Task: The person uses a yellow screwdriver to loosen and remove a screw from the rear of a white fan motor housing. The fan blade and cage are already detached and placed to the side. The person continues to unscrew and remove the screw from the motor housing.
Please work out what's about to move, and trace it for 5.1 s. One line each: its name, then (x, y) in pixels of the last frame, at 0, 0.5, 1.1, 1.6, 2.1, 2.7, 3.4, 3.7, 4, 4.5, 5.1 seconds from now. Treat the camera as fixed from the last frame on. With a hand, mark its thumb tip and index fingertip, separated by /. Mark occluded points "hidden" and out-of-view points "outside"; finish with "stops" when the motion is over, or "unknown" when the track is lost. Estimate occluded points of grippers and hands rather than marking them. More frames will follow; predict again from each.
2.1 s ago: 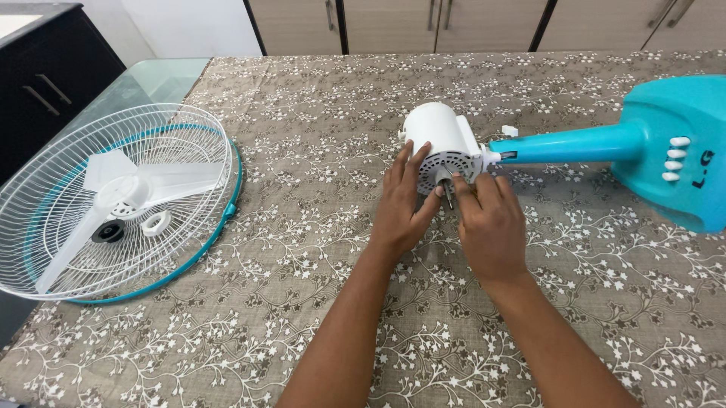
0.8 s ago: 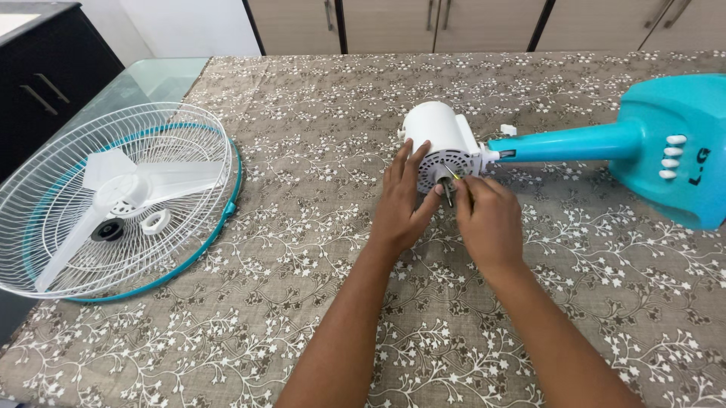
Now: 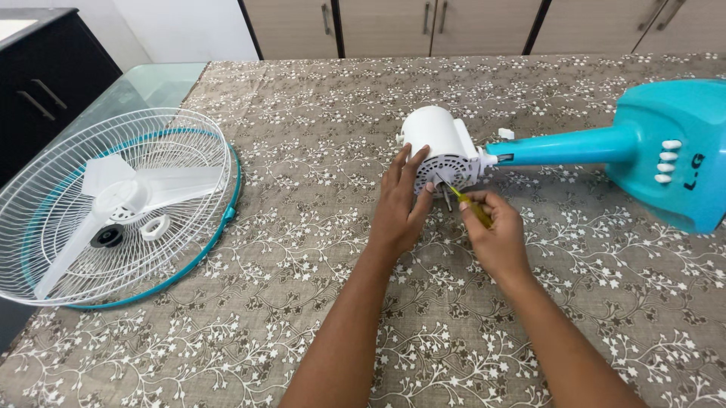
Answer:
yellow screwdriver: (466, 201) (467, 198) (460, 188) (464, 194) (456, 197) (455, 206) (455, 204) (450, 201) (453, 199) (451, 198) (447, 201)
left hand: (430, 186)/(424, 149) (427, 186)/(423, 153) (432, 186)/(423, 155) (458, 184)/(458, 202) (450, 187)/(454, 200) (452, 183)/(461, 200) (461, 184)/(456, 202) (446, 182)/(464, 195) (451, 178)/(452, 201) (439, 183)/(461, 200) (441, 184)/(462, 197)
right hand: (462, 208)/(461, 201) (463, 202)/(461, 200) (469, 204)/(466, 185) (462, 201)/(475, 179) (465, 207)/(472, 231) (449, 212)/(466, 210) (452, 221)/(467, 216) (445, 221)/(461, 223) (455, 221)/(472, 213) (448, 216)/(466, 218) (443, 221)/(453, 224)

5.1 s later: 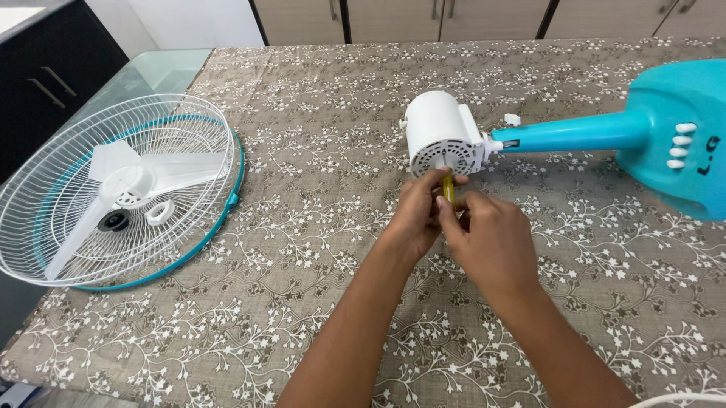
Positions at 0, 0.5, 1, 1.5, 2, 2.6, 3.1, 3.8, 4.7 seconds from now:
right hand: (443, 206)/(454, 209) (443, 210)/(468, 202) (443, 211)/(469, 200) (447, 212)/(464, 208) (446, 210)/(455, 206) (446, 213)/(455, 205) (442, 212)/(466, 197) (447, 209)/(460, 208) (446, 209)/(462, 201)

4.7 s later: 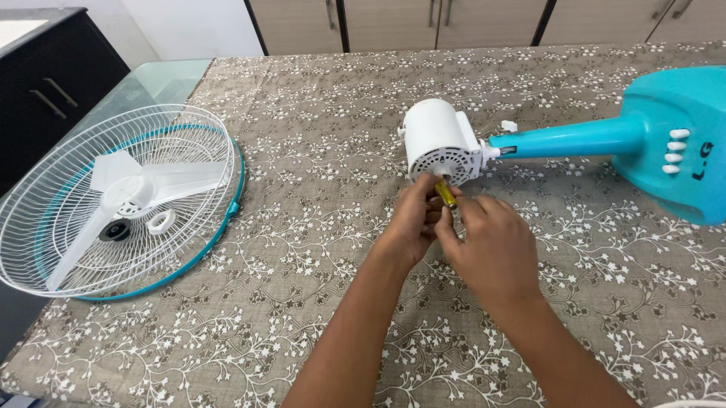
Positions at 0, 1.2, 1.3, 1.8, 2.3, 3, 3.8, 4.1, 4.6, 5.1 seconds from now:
yellow screwdriver: (444, 192) (404, 180) (404, 179) (404, 181) (420, 195) (462, 197) stops
left hand: (436, 176)/(455, 194) (415, 179)/(404, 169) (415, 180)/(406, 170) (418, 181)/(407, 169) (415, 163)/(425, 167) (470, 188)/(462, 208) (465, 186)/(449, 200) stops
right hand: (445, 217)/(461, 209) (439, 165)/(450, 166) (439, 165)/(449, 168) (439, 166)/(450, 169) (435, 174)/(445, 171) (475, 220)/(474, 207) (465, 224)/(468, 206) stops

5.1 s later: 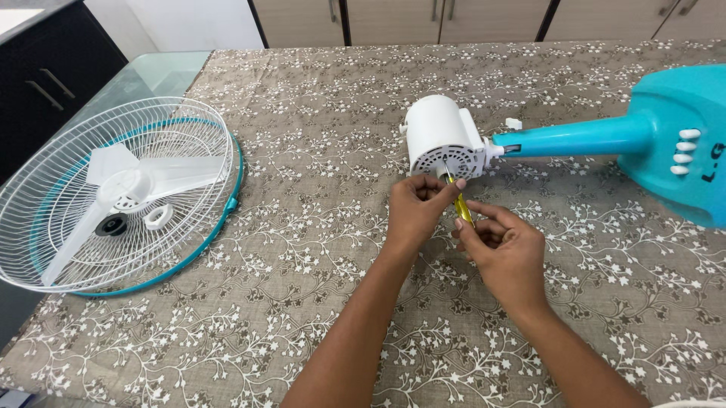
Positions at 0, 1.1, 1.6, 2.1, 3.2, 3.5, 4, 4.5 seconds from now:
left hand: (461, 185)/(448, 195) (458, 183)/(453, 200) (462, 188)/(461, 203) (469, 188)/(461, 209) (465, 188)/(459, 209) (460, 188)/(452, 205) (459, 186)/(454, 204) (468, 184)/(463, 207)
right hand: (460, 226)/(466, 204) (462, 222)/(467, 202) (459, 225)/(476, 192) (472, 220)/(465, 209) (470, 222)/(467, 212) (462, 222)/(471, 201) (461, 227)/(464, 197) (466, 221)/(462, 206)

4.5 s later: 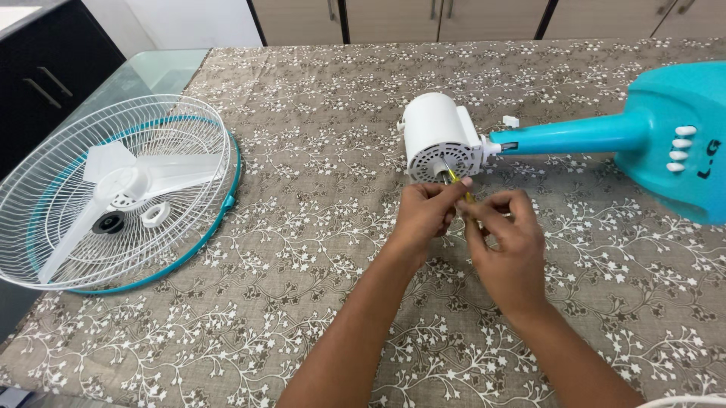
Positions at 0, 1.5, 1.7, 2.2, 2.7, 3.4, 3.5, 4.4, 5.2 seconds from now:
yellow screwdriver: (463, 189) (468, 185) (494, 171) (467, 123) (472, 124) (463, 170) (463, 171) (455, 171) (474, 189)
left hand: (466, 181)/(461, 204) (441, 164)/(446, 182) (431, 176)/(425, 151) (438, 187)/(428, 142) (435, 187)/(430, 164) (434, 185)/(433, 162) (436, 185)/(435, 161) (438, 185)/(437, 165) (460, 198)/(461, 197)
right hand: (464, 218)/(460, 203) (481, 202)/(484, 187) (507, 171)/(510, 161) (469, 108)/(480, 108) (478, 105)/(482, 114) (455, 176)/(449, 156) (454, 178)/(449, 156) (454, 176)/(451, 163) (476, 208)/(477, 203)

